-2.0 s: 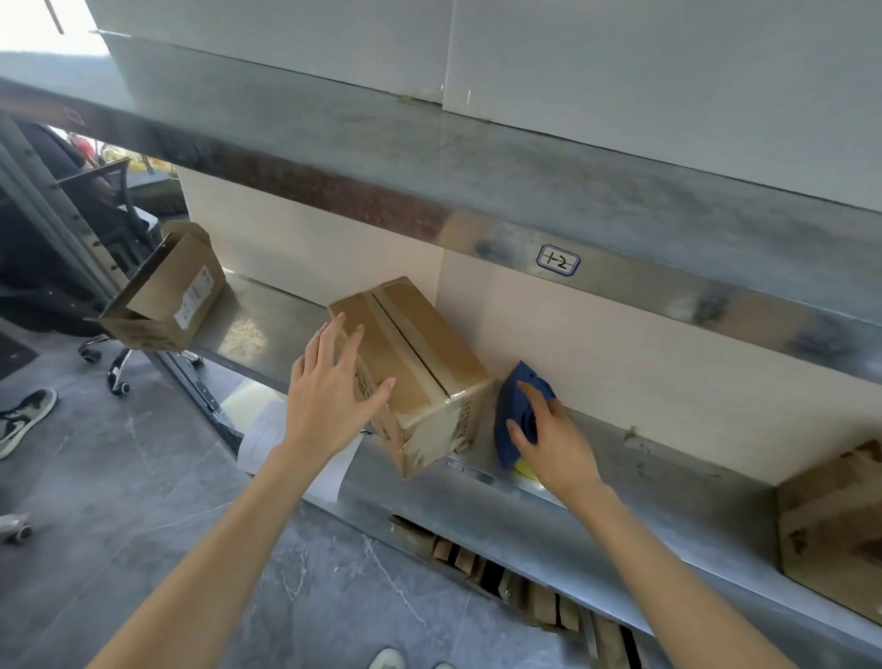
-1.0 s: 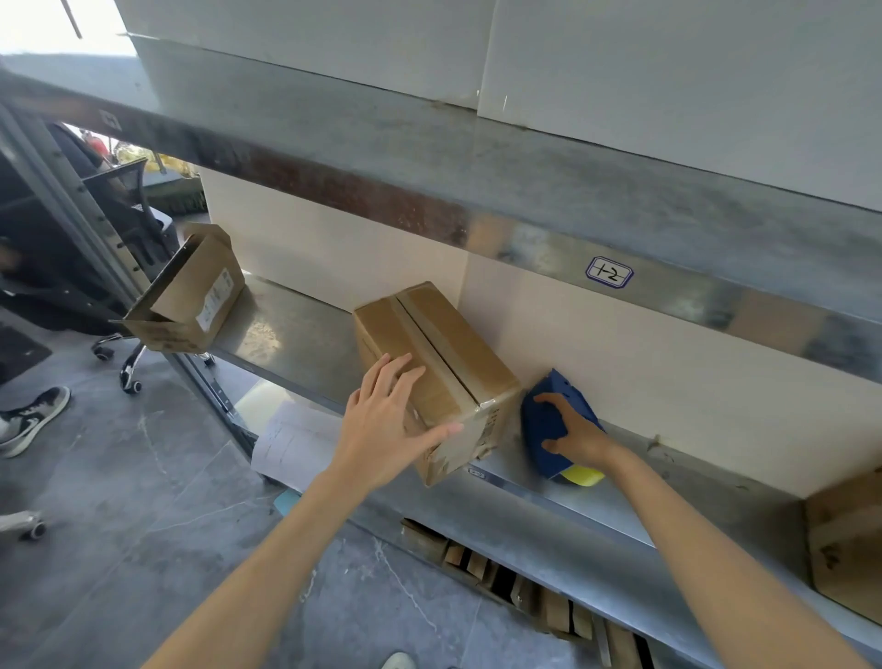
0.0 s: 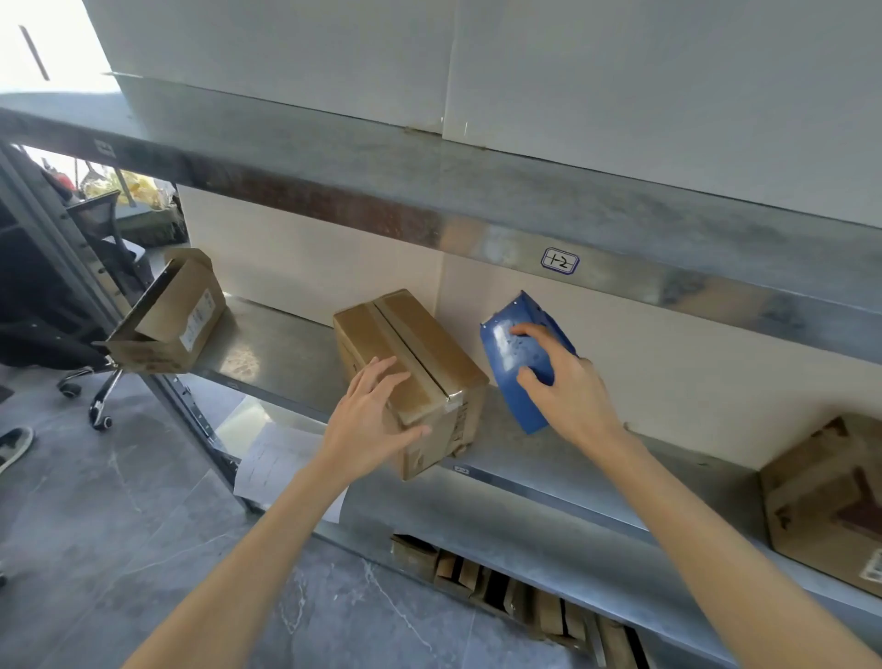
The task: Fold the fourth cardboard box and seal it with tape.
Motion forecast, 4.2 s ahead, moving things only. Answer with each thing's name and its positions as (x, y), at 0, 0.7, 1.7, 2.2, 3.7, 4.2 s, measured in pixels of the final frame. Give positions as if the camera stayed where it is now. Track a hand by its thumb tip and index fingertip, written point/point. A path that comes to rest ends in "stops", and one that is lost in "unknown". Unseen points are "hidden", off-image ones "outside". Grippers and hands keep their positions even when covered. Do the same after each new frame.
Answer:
closed brown cardboard box: (412, 378) (397, 360) stops
blue tape dispenser: (528, 360) (470, 422) (471, 434) (468, 425) (483, 425) (530, 437)
left hand: (432, 426)/(409, 370) (393, 393)/(428, 373) (402, 404)/(427, 396) (405, 417)/(425, 395) (386, 390)/(401, 382) (372, 412)/(386, 400)
right hand: (525, 368)/(512, 335) (463, 443)/(439, 416) (465, 454)/(440, 423) (468, 432)/(457, 396) (480, 442)/(454, 412) (525, 453)/(497, 421)

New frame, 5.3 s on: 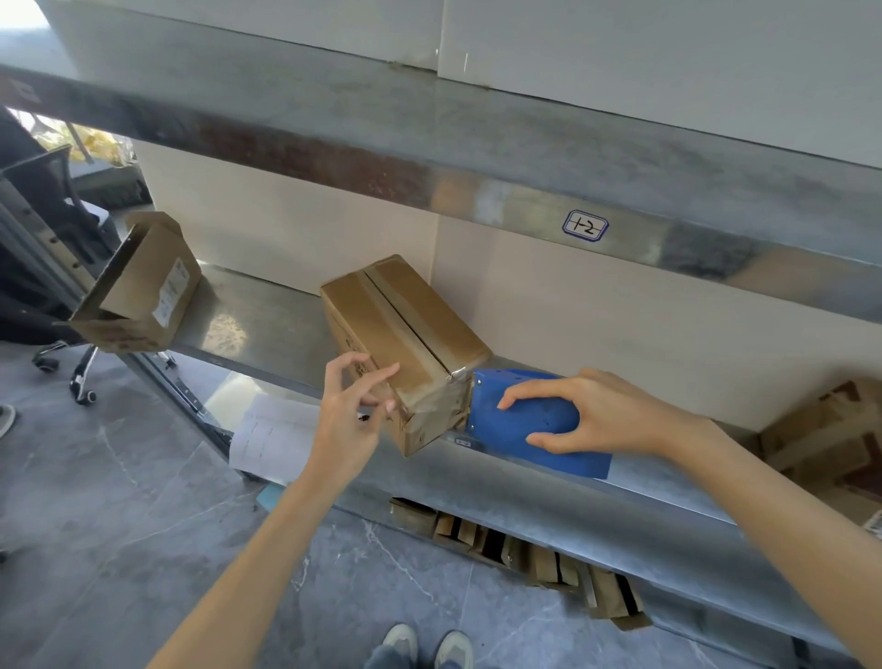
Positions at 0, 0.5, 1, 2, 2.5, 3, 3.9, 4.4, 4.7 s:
closed brown cardboard box: (407, 352) (406, 352) (402, 349) (401, 345) (403, 349) (403, 350) (376, 353) (374, 347) (390, 344)
blue tape dispenser: (539, 421) (540, 420) (536, 418) (536, 418) (541, 416) (542, 416) (494, 414) (498, 399) (514, 394)
left hand: (388, 401)/(398, 366) (389, 390)/(397, 378) (401, 412)/(400, 376) (404, 401)/(401, 376) (386, 381)/(399, 375) (410, 416)/(401, 369) (390, 418)/(376, 370) (414, 412)/(386, 362) (414, 413)/(386, 367)
right hand: (531, 430)/(502, 405) (531, 429)/(502, 402) (526, 428)/(499, 398) (525, 426)/(499, 397) (530, 426)/(503, 397) (529, 427)/(502, 398) (481, 436)/(450, 408) (489, 417)/(460, 391) (512, 413)/(480, 386)

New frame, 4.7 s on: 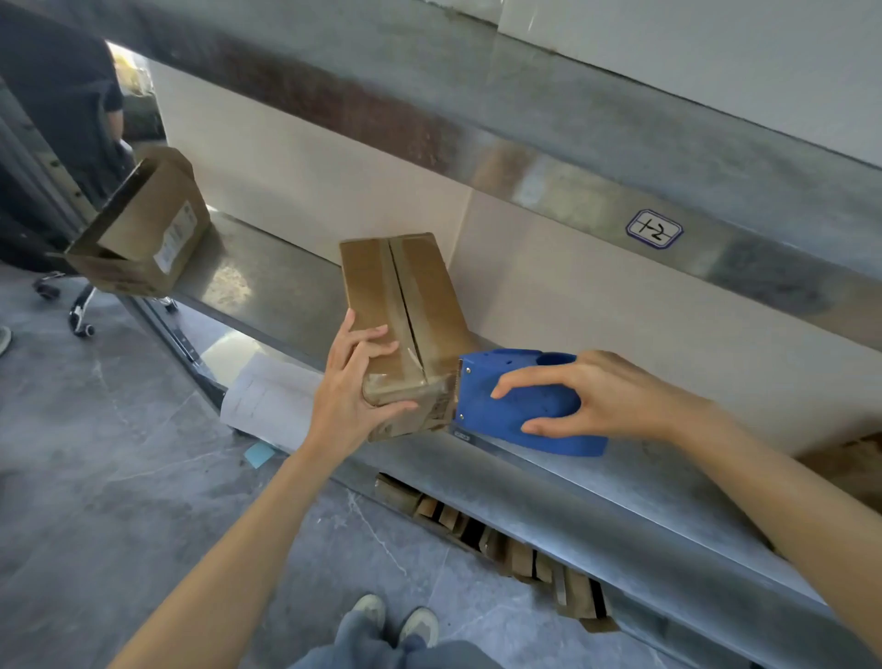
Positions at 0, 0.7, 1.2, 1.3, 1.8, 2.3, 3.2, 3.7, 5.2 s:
blue tape dispenser: (529, 401) (601, 394) (577, 378) (569, 375) (542, 361) (521, 373) (522, 367) (520, 367) (539, 362)
left hand: (417, 402)/(394, 349) (419, 399)/(396, 348) (419, 400)/(394, 348) (418, 400)/(393, 347) (419, 402)/(393, 347) (420, 400)/(391, 345) (421, 399)/(391, 345) (419, 402)/(393, 344) (401, 370)/(397, 352)
right hand: (524, 421)/(494, 387) (587, 408)/(563, 378) (560, 391)/(537, 364) (552, 387)/(530, 362) (520, 380)/(493, 353) (512, 388)/(510, 353) (504, 383)/(517, 340) (517, 380)/(534, 324) (436, 371)/(440, 329)

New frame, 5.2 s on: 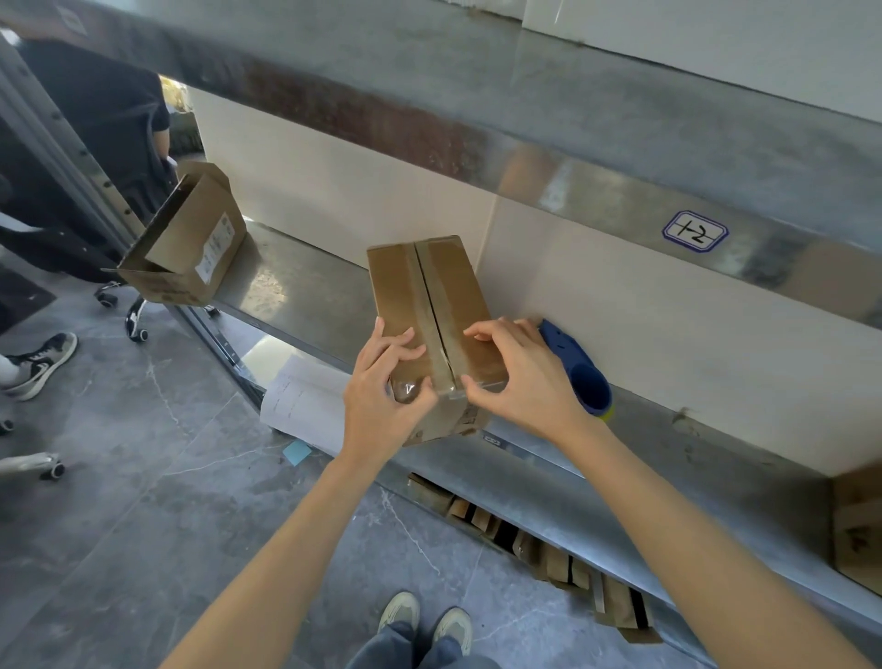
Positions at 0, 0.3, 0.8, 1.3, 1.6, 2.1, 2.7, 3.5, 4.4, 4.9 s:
closed brown cardboard box: (436, 339) (435, 340) (436, 341) (436, 341) (437, 340) (435, 340) (436, 341) (436, 342) (434, 341) (409, 347)
left hand: (429, 377)/(424, 358) (411, 371)/(422, 353) (404, 372)/(422, 352) (399, 382)/(421, 355) (382, 387)/(421, 354) (402, 373)/(420, 355) (432, 392)/(421, 347) (424, 400)/(417, 351) (433, 391)/(419, 354) (362, 392)/(364, 348)
right hand: (464, 377)/(468, 335) (481, 359)/(477, 331) (496, 358)/(483, 333) (508, 373)/(482, 329) (510, 353)/(484, 326) (486, 359)/(480, 328) (478, 390)/(476, 331) (486, 389)/(478, 316) (484, 365)/(473, 335) (431, 416)/(425, 366)

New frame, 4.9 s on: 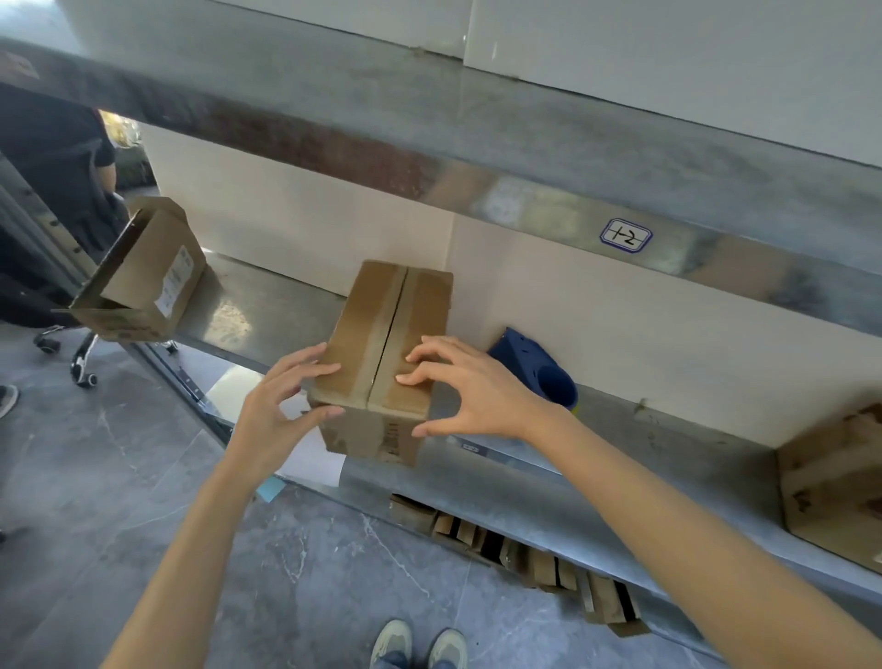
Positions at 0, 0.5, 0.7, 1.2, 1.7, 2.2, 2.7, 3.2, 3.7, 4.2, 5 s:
closed brown cardboard box: (384, 361) (373, 357) (373, 353) (374, 363) (395, 349) (384, 345) (389, 343) (391, 337) (401, 343) (426, 357) (449, 356)
left hand: (342, 409)/(340, 366) (328, 396)/(321, 364) (356, 383)/(317, 354) (316, 364)/(290, 327) (350, 328)/(316, 296) (352, 315)/(328, 281) (354, 311)/(343, 275) (359, 296)/(350, 280) (382, 328)/(347, 296) (417, 367)/(383, 329) (419, 373)/(395, 339)
right hand: (412, 426)/(402, 379) (382, 419)/(387, 380) (367, 431)/(374, 379) (424, 378)/(418, 324) (457, 385)/(452, 334) (435, 352)/(434, 320) (423, 357)/(428, 322) (426, 369)/(435, 337) (449, 348)/(450, 325) (464, 370)/(461, 340) (511, 399)/(513, 361)

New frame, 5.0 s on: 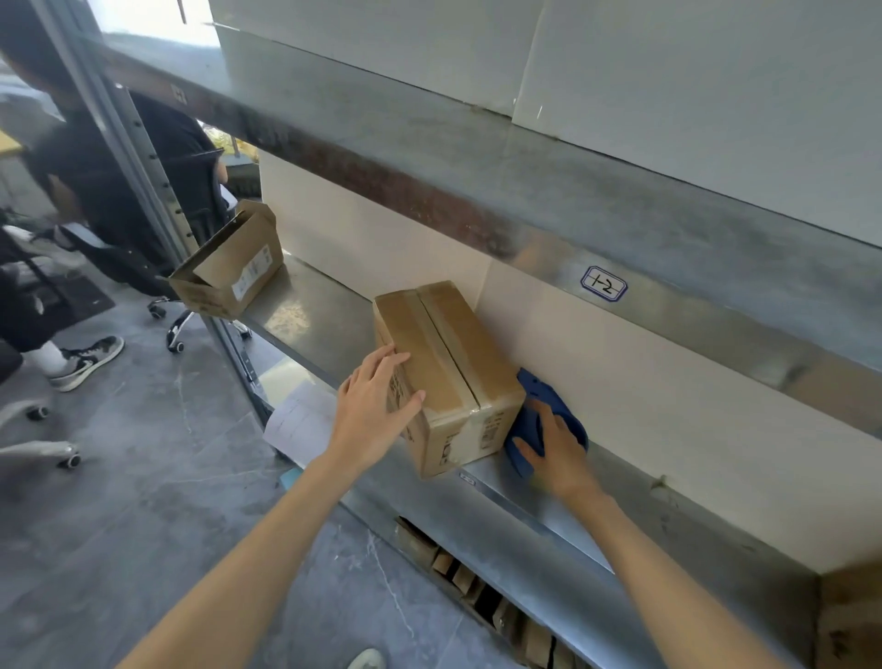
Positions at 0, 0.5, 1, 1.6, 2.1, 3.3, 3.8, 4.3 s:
closed brown cardboard box: (446, 375) (453, 374) (453, 378) (458, 398) (438, 392) stops
blue tape dispenser: (544, 422) (554, 424) (556, 425) (608, 421) (519, 434) (523, 474) (570, 502) (561, 488)
left hand: (422, 389)/(409, 353) (426, 388)/(412, 354) (426, 397)/(409, 363) (457, 428)/(439, 384) (442, 378)/(462, 351) (422, 414)/(431, 377) (412, 420)/(422, 385) (416, 414)/(439, 395)
right hand: (515, 438)/(526, 403) (534, 440)/(522, 395) (538, 439)/(522, 401) (583, 435)/(579, 405) (501, 454)/(486, 419) (516, 489)/(492, 450) (561, 521)/(535, 474) (547, 497)/(526, 465)

